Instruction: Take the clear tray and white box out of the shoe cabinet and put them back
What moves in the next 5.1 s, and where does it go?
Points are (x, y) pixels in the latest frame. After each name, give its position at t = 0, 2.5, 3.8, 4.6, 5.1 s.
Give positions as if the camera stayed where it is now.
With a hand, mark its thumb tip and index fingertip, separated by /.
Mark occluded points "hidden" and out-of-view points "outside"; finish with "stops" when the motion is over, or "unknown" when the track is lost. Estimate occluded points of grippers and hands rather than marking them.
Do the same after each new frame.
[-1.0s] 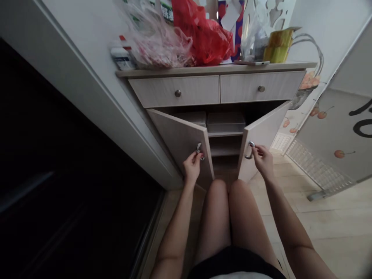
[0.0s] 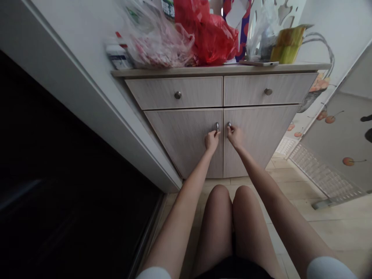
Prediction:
left cabinet door: (188, 141) (187, 143) (175, 155) (144, 175) (127, 175)
right cabinet door: hidden (257, 141) (273, 145) (311, 166) (320, 166)
left hand: (219, 133)/(219, 136) (213, 129)/(215, 140) (176, 177)/(180, 178) (115, 197)/(120, 192) (138, 182)/(143, 171)

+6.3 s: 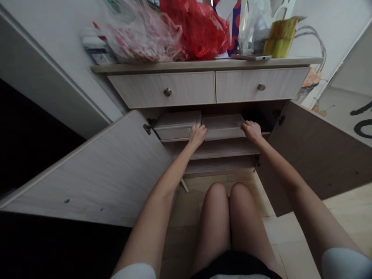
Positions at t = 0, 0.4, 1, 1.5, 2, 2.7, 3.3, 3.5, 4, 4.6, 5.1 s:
clear plastic tray: (224, 127) (228, 159) (227, 179) (228, 178) (229, 177) (229, 178) stops
navy blue folded umbrella: (251, 123) (251, 123) (251, 123) (250, 121) (244, 122) (230, 170) (225, 170) (224, 171) (225, 169) (225, 169) hidden
black patterned folded umbrella: (257, 121) (257, 121) (257, 121) (257, 121) (257, 121) (257, 121) (257, 121) (257, 121) (256, 120) (257, 123) (230, 167)
left hand: (207, 131)/(208, 134) (205, 174)/(206, 172) (197, 183)/(199, 176) (200, 186)/(202, 179) (200, 186)/(203, 179) unknown
right hand: (242, 128)/(243, 129) (254, 170)/(253, 171) (250, 187)/(251, 186) (247, 129)/(251, 127) (249, 128)/(252, 126) (246, 168)/(248, 165) (240, 167)/(238, 164) (237, 162)/(237, 157) (253, 129)/(259, 125) (261, 128)/(262, 128) (252, 165)/(251, 163)

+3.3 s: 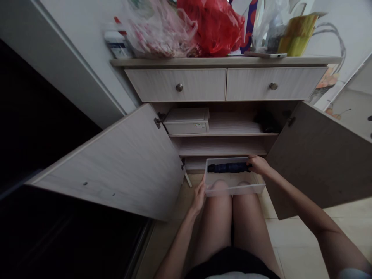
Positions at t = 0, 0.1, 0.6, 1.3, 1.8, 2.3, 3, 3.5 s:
black patterned folded umbrella: (264, 121) (264, 121) (264, 120) (264, 123) (235, 165) (231, 175) stops
right hand: (244, 165)/(243, 162) (242, 160)/(242, 156) (260, 129)/(266, 125) (268, 129)/(270, 128) (257, 164)/(256, 162) (256, 172)/(248, 169) (249, 163)/(245, 154) (262, 129)/(271, 125)

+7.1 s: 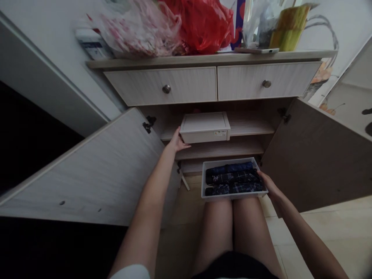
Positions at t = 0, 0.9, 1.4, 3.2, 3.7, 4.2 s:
white box: (205, 127) (184, 154) (189, 157) (220, 135) (219, 126) (219, 124)
left hand: (182, 125)/(189, 132) (153, 161)/(162, 159) (158, 163)/(166, 160) (207, 143)/(203, 140) (205, 137)/(200, 134) (201, 135)/(199, 133)

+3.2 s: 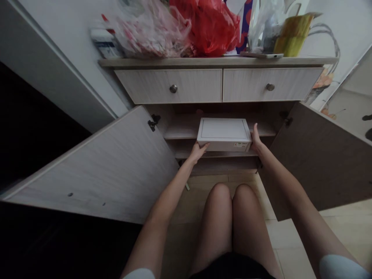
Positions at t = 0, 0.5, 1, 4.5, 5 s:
left cabinet door: (108, 169) (108, 169) (108, 169) (138, 170) (172, 152)
right cabinet door: (323, 159) (323, 159) (323, 159) (308, 159) (275, 140)
white box: (224, 134) (223, 126) (222, 123) (223, 118) (223, 118)
left hand: (210, 143)/(206, 139) (208, 136)/(203, 134) (204, 134)/(202, 133) (116, 205)/(115, 202) (180, 177)/(178, 174)
right hand: (258, 121)/(242, 126) (259, 120)/(248, 119) (245, 133)/(245, 131) (343, 192)/(342, 191) (276, 172)/(275, 171)

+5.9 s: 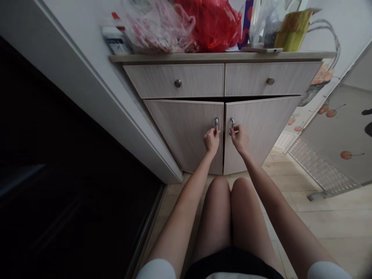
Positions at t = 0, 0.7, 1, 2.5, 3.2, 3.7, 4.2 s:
left cabinet door: (188, 135) (188, 132) (188, 131) (187, 132) (187, 132) (188, 137) (181, 141)
right cabinet door: (257, 133) (257, 131) (257, 130) (258, 130) (257, 130) (261, 134) (274, 136)
left hand: (219, 131)/(218, 132) (219, 126)/(219, 127) (219, 125)/(219, 125) (211, 130)/(212, 121) (218, 124)/(219, 125) (213, 137)/(214, 135) (194, 157)/(193, 154)
right hand: (232, 128)/(232, 130) (229, 123)/(229, 124) (228, 121)/(229, 122) (237, 128)/(236, 116) (227, 120)/(228, 122) (238, 134)/(237, 134) (264, 154)/(263, 153)

